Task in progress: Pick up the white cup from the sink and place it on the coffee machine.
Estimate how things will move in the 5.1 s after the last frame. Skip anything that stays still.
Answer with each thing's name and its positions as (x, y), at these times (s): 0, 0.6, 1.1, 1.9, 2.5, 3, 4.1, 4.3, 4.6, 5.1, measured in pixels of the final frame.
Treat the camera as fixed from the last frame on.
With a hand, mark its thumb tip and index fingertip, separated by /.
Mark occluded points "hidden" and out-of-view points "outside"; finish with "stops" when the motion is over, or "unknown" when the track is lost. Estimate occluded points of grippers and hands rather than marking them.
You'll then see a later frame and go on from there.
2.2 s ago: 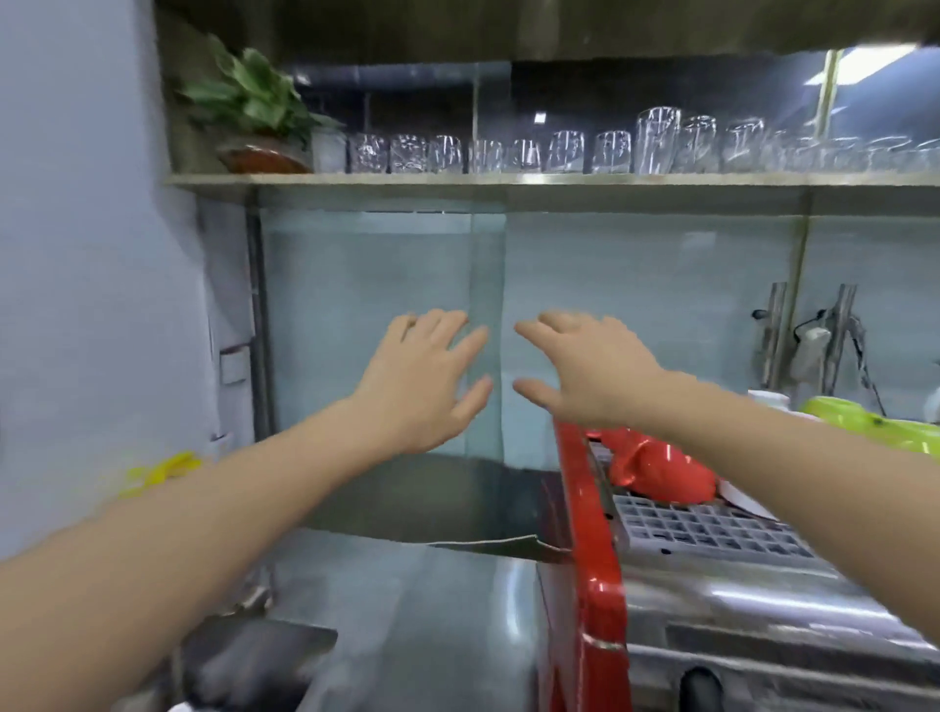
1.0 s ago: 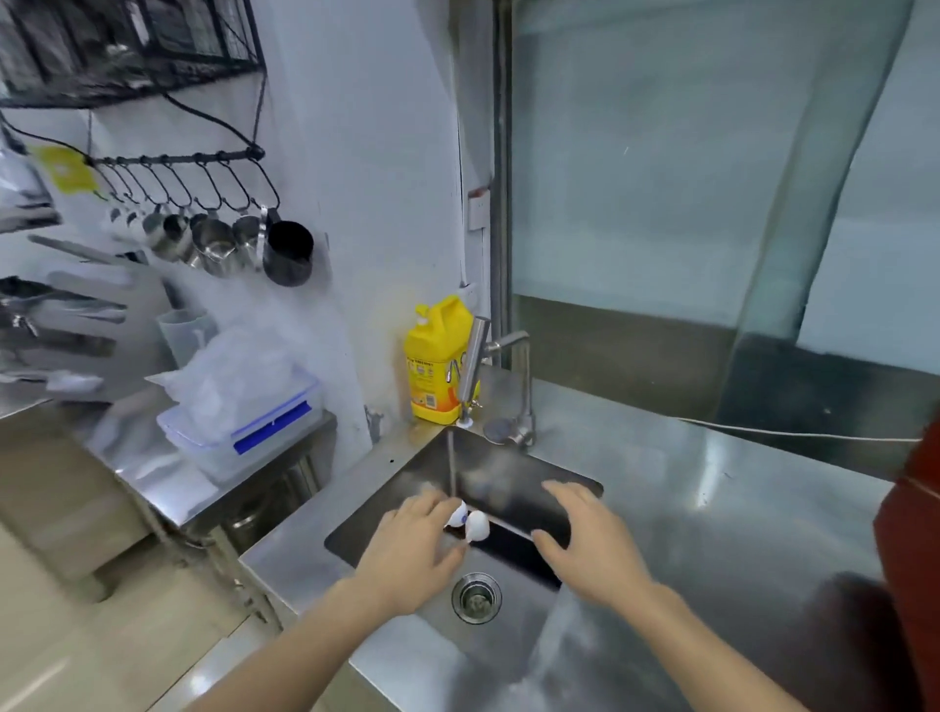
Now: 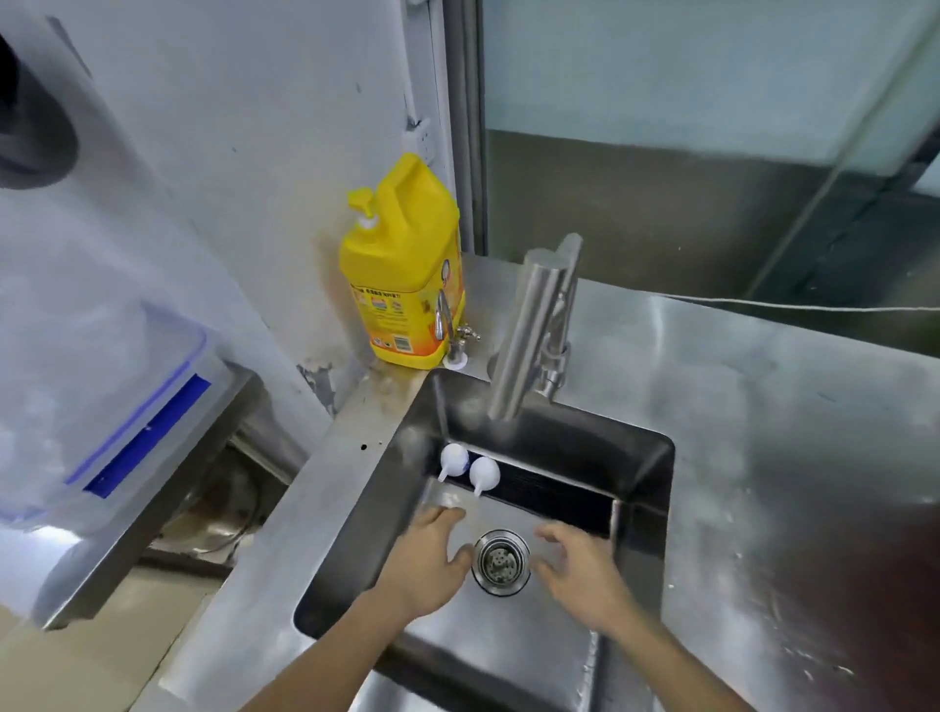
plain white espresso cup: (485, 473) (485, 473) (485, 473) (489, 473) (493, 495) (522, 499) outside hidden hidden hidden
left hand: (470, 543)/(462, 507) (452, 487)/(452, 465) (462, 478)/(467, 458) (475, 478)/(490, 446) (483, 492)/(490, 464) (512, 504)/(522, 474) unknown
right hand: (528, 559)/(532, 532) (468, 502)/(475, 493) (471, 492)/(477, 487) (474, 497)/(464, 488) (488, 519)/(497, 504) (524, 502)/(528, 513) unknown

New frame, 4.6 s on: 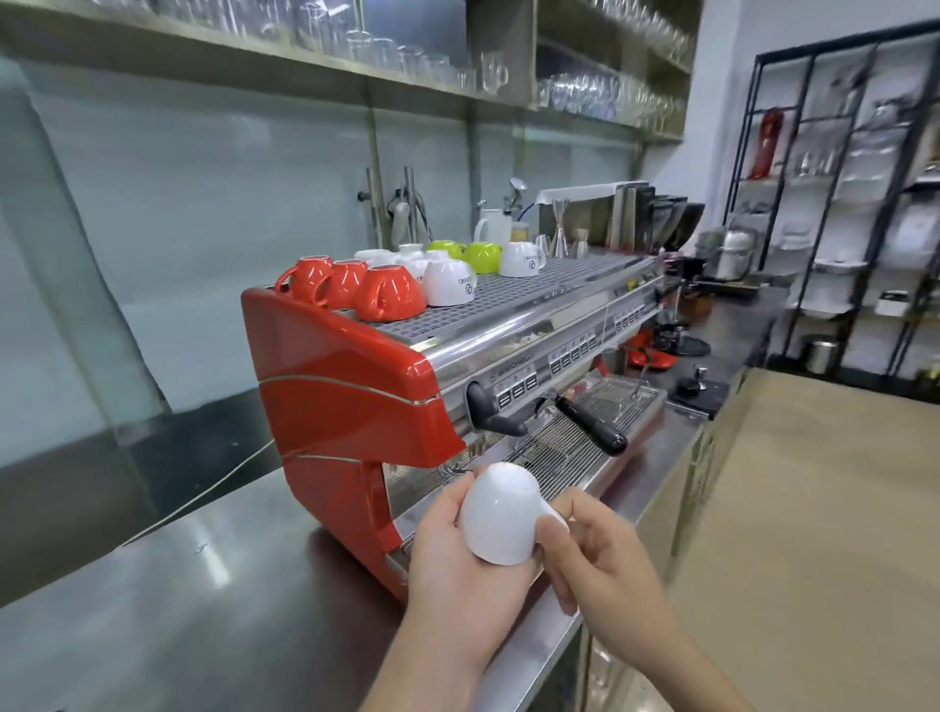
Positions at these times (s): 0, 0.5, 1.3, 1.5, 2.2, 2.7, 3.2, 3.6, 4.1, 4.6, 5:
plain white espresso cup: (502, 514) (566, 343) (508, 207) (501, 201) (472, 233) (476, 257) (475, 263) (481, 263) (481, 263) hidden hidden
left hand: (561, 508)/(508, 481) (531, 314)/(577, 324) (470, 178)/(491, 204) (471, 173)/(487, 201) (482, 244)/(459, 239) (478, 271)/(460, 256) (475, 270)/(449, 260) (457, 228)/(430, 220) (344, 360)/(249, 289) outside outside
right hand: (541, 511)/(551, 547) (602, 331)/(609, 355) (528, 200)/(532, 213) (516, 194)/(522, 202) (475, 233)/(481, 235) (479, 262)/(490, 253) (481, 257)/(487, 253) (468, 234)/(465, 221) (356, 315)/(307, 248) outside outside

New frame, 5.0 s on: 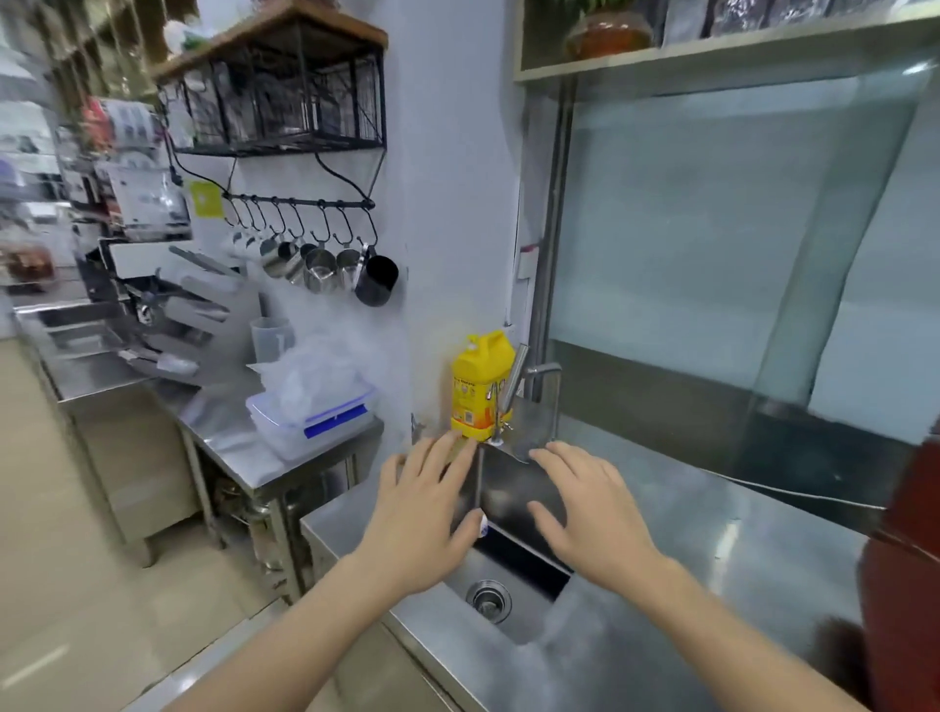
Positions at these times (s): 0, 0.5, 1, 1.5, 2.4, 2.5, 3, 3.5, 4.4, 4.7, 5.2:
white cup with yellow sticker: (482, 524) (482, 524) (482, 524) (482, 524) (476, 524) (476, 526) (477, 538) (486, 526) (513, 526) (544, 546) (657, 677)
left hand: (480, 515)/(471, 449) (485, 477)/(484, 443) (474, 499)/(468, 477) (462, 497)/(459, 484) (475, 507)/(474, 506) (478, 507)/(473, 508) (481, 511)/(476, 512) (480, 496)/(485, 504) (488, 472)/(499, 493) (518, 482)/(530, 512) (632, 579)/(666, 645)
right hand: (534, 507)/(533, 460) (523, 486)/(525, 460) (503, 505)/(510, 485) (480, 502)/(492, 489) (479, 514)/(487, 512) (482, 520)/(485, 514) (476, 517)/(486, 517) (478, 508)/(483, 492) (493, 508)/(512, 482) (519, 520)/(546, 496) (606, 635)/(662, 598)

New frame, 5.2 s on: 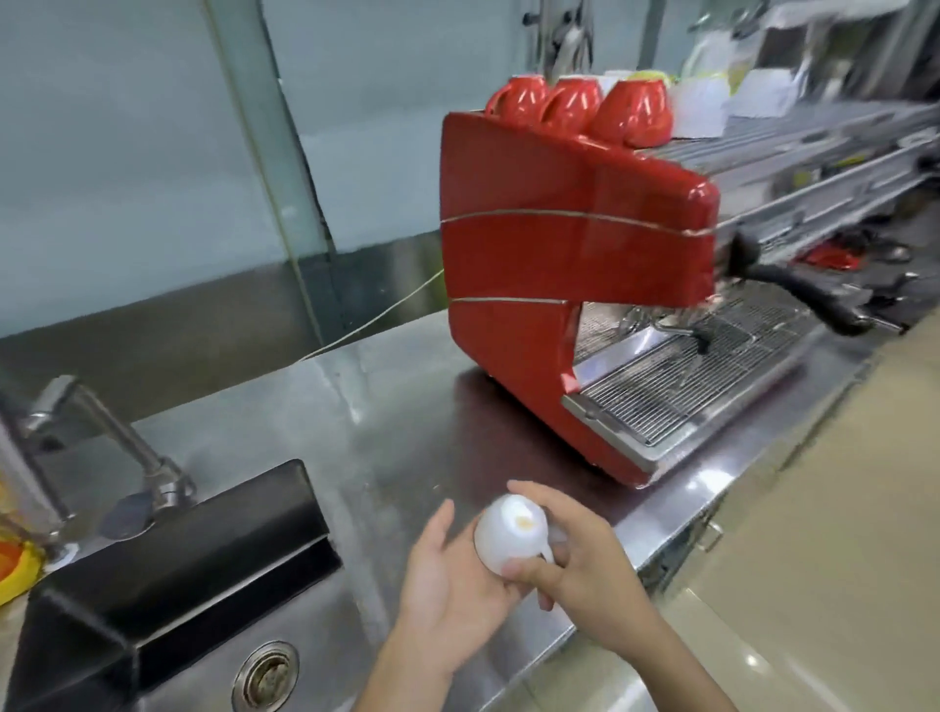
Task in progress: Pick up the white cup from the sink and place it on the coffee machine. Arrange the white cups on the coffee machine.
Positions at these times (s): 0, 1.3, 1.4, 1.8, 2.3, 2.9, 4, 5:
white cup with yellow sticker: (511, 536) outside outside outside outside (842, 24) (749, 105) (750, 107)
left hand: (459, 503)/(526, 515) (895, 253)/outside (909, 236)/outside outside outside (889, 17)/outside (782, 108)/(737, 95) outside
right hand: (506, 573)/(505, 491) outside outside outside outside (859, 28)/outside (772, 100)/(750, 92) (793, 22)/(814, 11)

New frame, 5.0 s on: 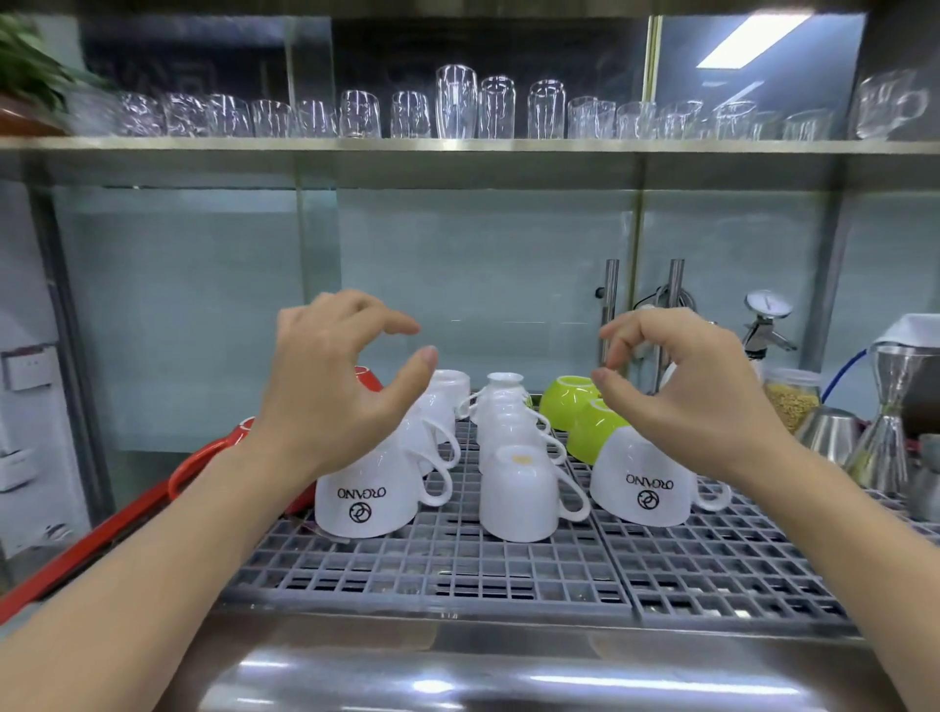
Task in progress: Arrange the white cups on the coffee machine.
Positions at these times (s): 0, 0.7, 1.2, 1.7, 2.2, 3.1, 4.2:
small white espresso cup: (507, 413) (507, 413) (507, 413) (507, 413) (507, 409) (507, 333) (530, 297)
left hand: (432, 348)/(420, 337) (453, 383)/(442, 357) (522, 322)/(507, 315) (507, 400)/(509, 389) (501, 408)/(507, 397) (517, 327)/(515, 316) (500, 279)/(492, 308)
right hand: (596, 378)/(615, 371) (563, 376)/(566, 357) (516, 328)/(520, 317) (531, 402)/(528, 395) (526, 416)/(535, 412) (524, 297)/(526, 308) (518, 275)/(513, 297)

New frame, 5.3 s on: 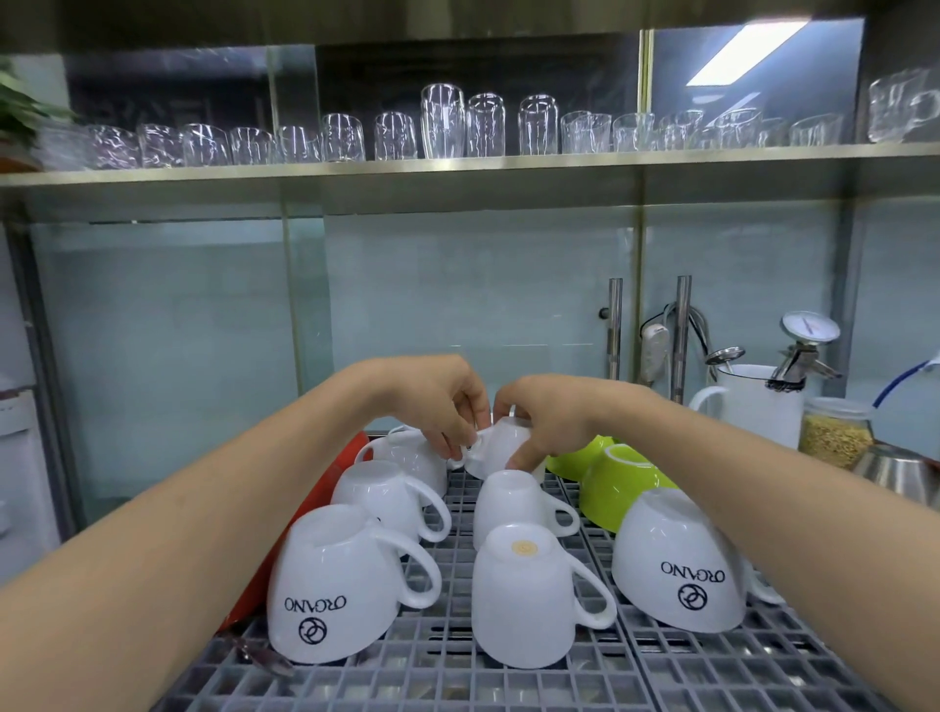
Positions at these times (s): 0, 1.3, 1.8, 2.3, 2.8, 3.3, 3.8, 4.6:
plain white espresso cup: (513, 501) (513, 501) (509, 517) (507, 516) (511, 500) (526, 413) (552, 362) (518, 429)
small white espresso cup: (507, 448) (459, 482) stops
left hand: (469, 437)/(482, 432) (523, 459)/(521, 455) (525, 497)/(523, 474) (532, 514)/(527, 483) (528, 507)/(537, 473) (501, 411)/(531, 384) (502, 374)/(551, 321) (480, 429)/(467, 424)
right hand: (504, 475)/(499, 423) (545, 429)/(541, 434) (549, 490)/(560, 503) (549, 512)/(567, 523) (547, 489)/(557, 498) (565, 359)/(559, 389) (568, 325)/(522, 344) (503, 446)/(519, 419)

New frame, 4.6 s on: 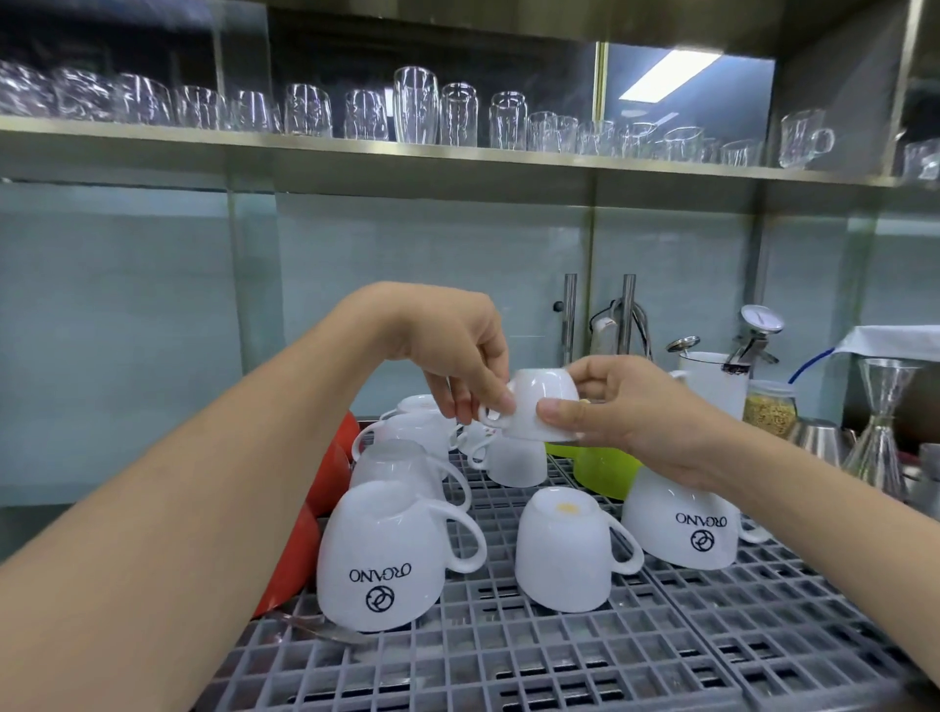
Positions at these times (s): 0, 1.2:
plain white espresso cup: (539, 405) (538, 466)
left hand: (506, 405)/(489, 402) (512, 491)/(491, 474)
right hand: (542, 418)/(539, 396) (551, 474)/(586, 465)

